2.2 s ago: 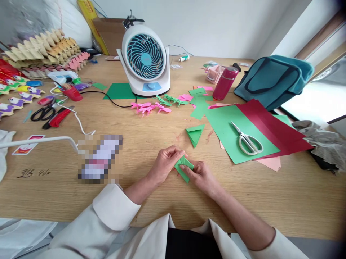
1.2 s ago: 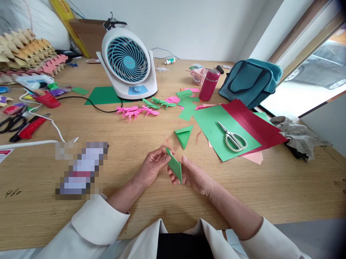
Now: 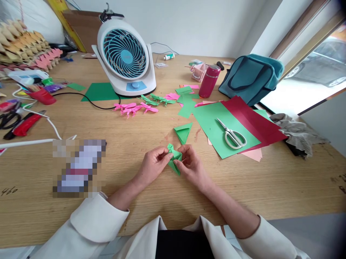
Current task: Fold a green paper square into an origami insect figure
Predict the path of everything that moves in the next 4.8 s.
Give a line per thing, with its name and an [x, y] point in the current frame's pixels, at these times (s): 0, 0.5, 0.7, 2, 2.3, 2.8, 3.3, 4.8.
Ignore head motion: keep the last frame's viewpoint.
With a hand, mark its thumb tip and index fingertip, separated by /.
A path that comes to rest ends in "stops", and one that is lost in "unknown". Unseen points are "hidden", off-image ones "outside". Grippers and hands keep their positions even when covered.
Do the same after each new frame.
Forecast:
folded green origami paper: [175, 158] [174, 158] [174, 158] [171, 163] [172, 162] [172, 163] [169, 164] [174, 163]
left hand: [173, 154]/[167, 162] [172, 153]/[171, 152] [172, 157]/[172, 148] [171, 153]/[169, 156] [173, 155]/[171, 158] [171, 157]/[171, 159] [174, 158]/[174, 160] [175, 169]/[174, 165]
right hand: [174, 161]/[179, 153] [179, 156]/[176, 154] [180, 156]/[176, 153] [177, 157]/[177, 162] [176, 161]/[176, 161] [177, 158]/[176, 161] [174, 169]/[177, 164] [184, 161]/[181, 162]

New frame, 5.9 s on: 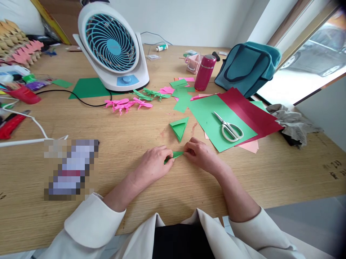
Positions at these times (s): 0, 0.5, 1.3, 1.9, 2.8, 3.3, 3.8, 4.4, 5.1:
folded green origami paper: [175, 155] [169, 155] [167, 153] [168, 153] [169, 156] [169, 158] [168, 159] [173, 158] [175, 159]
left hand: [171, 159]/[171, 162] [171, 157]/[175, 151] [172, 149]/[169, 149] [173, 149]/[169, 148] [174, 153]/[170, 149] [173, 154]/[169, 150] [176, 156]/[171, 155] [170, 154]/[175, 152] [170, 155]/[173, 157]
right hand: [188, 153]/[187, 155] [185, 149]/[186, 152] [175, 151]/[176, 147] [173, 155]/[173, 147] [172, 159]/[175, 148] [175, 159]/[176, 149] [174, 159]/[176, 154] [178, 153]/[180, 152] [176, 152]/[178, 153]

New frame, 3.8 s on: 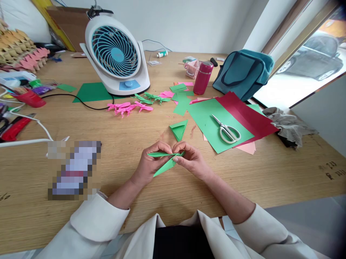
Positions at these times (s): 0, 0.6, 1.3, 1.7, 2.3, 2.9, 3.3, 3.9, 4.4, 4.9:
folded green origami paper: [168, 160] [173, 159] [174, 160] [174, 156] [169, 154] [168, 154] [169, 154] [169, 155] [169, 156] [170, 157]
left hand: [175, 156]/[171, 156] [169, 155]/[174, 153] [170, 156]/[172, 158] [171, 155]/[174, 155] [170, 154]/[171, 151] [172, 154]/[170, 153] [171, 154]/[169, 148] [165, 154]/[168, 152] [165, 155]/[170, 155] [168, 156]/[172, 155]
right hand: [174, 159]/[176, 155] [177, 153]/[180, 153] [176, 153]/[178, 154] [177, 151]/[178, 153] [176, 152]/[178, 155] [176, 153]/[177, 157] [177, 153]/[178, 156] [177, 152]/[179, 155] [176, 153]/[177, 156] [174, 156]/[176, 157]

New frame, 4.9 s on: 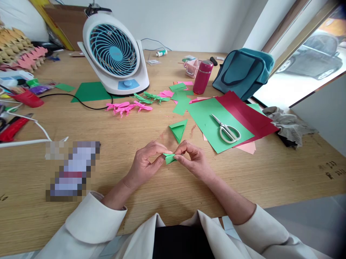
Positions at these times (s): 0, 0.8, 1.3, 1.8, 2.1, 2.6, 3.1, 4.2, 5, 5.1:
left hand: [167, 156]/[172, 156] [166, 156]/[172, 156] [165, 157]/[171, 157] [167, 156]/[171, 158] [168, 157]/[170, 160] [169, 159]/[171, 164] [170, 163]/[172, 164] [165, 157]/[168, 159] [165, 153]/[167, 156] [166, 153]/[168, 156]
right hand: [174, 156]/[176, 157] [174, 156]/[177, 159] [174, 157]/[177, 160] [172, 160]/[175, 161] [171, 161]/[175, 162] [172, 162]/[176, 164] [175, 162]/[177, 164] [178, 155]/[178, 158] [180, 152]/[180, 155] [180, 152]/[180, 155]

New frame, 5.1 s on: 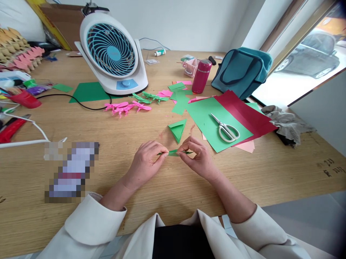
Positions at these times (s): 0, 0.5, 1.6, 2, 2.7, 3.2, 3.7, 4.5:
left hand: [165, 153]/[167, 156] [166, 152]/[166, 155] [168, 158]/[168, 153] [167, 150]/[169, 153] [168, 152]/[168, 154] [168, 149]/[167, 156] [172, 157]/[172, 148] [174, 157]/[173, 151]
right hand: [179, 151]/[179, 154] [180, 146]/[183, 152] [185, 144]/[177, 139] [183, 146]/[180, 147] [179, 148]/[180, 149] [173, 158]/[172, 149] [175, 152]/[177, 145] [174, 151]/[181, 161]

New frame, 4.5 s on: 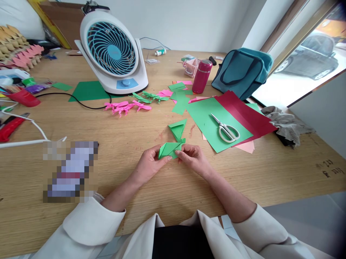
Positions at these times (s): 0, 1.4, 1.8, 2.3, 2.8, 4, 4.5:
folded green origami paper: [171, 150] [171, 154] [170, 154] [169, 151] [175, 151] [166, 168] [167, 170]
left hand: [174, 157]/[173, 151] [172, 164]/[175, 148] [169, 155]/[171, 146] [171, 157]/[170, 147] [170, 161]/[174, 145] [169, 151]/[175, 142] [171, 155]/[178, 159]
right hand: [174, 151]/[181, 161] [177, 153]/[171, 143] [176, 153]/[170, 144] [179, 150]/[172, 146] [181, 147]/[184, 150] [170, 159]/[176, 161] [174, 154]/[177, 155]

